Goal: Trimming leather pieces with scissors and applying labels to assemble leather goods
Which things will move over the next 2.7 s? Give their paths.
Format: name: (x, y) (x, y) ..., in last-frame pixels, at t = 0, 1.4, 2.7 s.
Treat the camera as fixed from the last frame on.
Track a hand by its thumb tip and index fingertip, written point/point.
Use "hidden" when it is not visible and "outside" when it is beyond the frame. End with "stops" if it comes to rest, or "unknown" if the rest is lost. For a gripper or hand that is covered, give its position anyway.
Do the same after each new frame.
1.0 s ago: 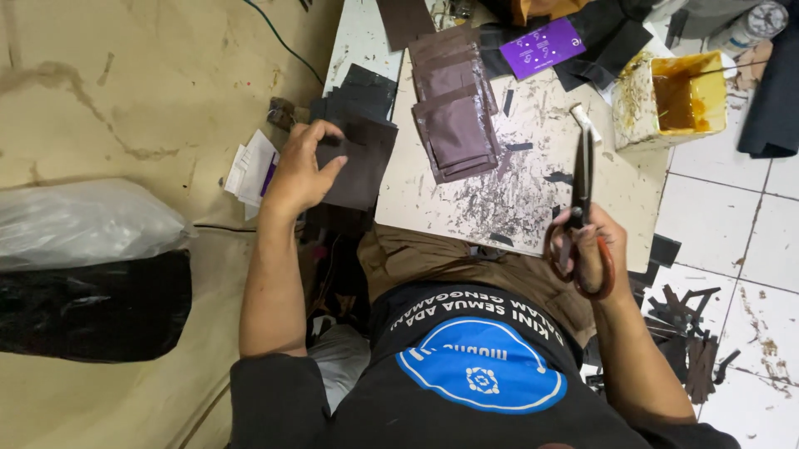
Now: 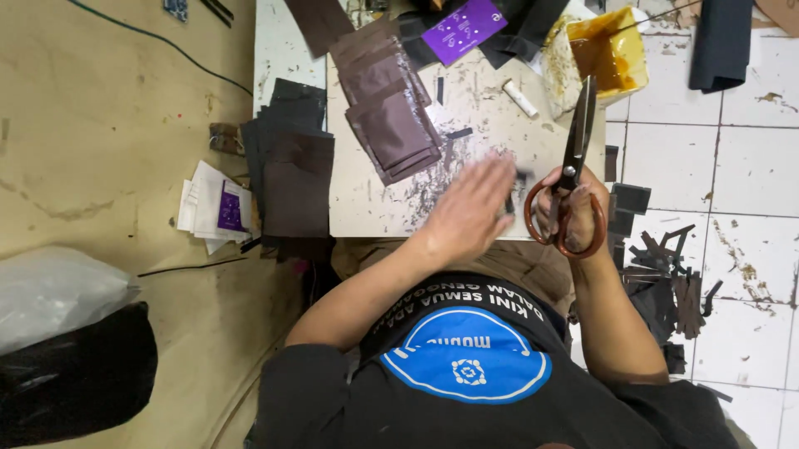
red-handled scissors: (569, 177) (569, 178) (485, 205)
brown leather pocket piece: (391, 128) (410, 154) (430, 211)
left hand: (514, 220)/(514, 172) (396, 130)/(382, 124) (443, 219)/(422, 216)
right hand: (589, 180)/(548, 180) (569, 182)/(550, 181) (449, 215)/(462, 191)

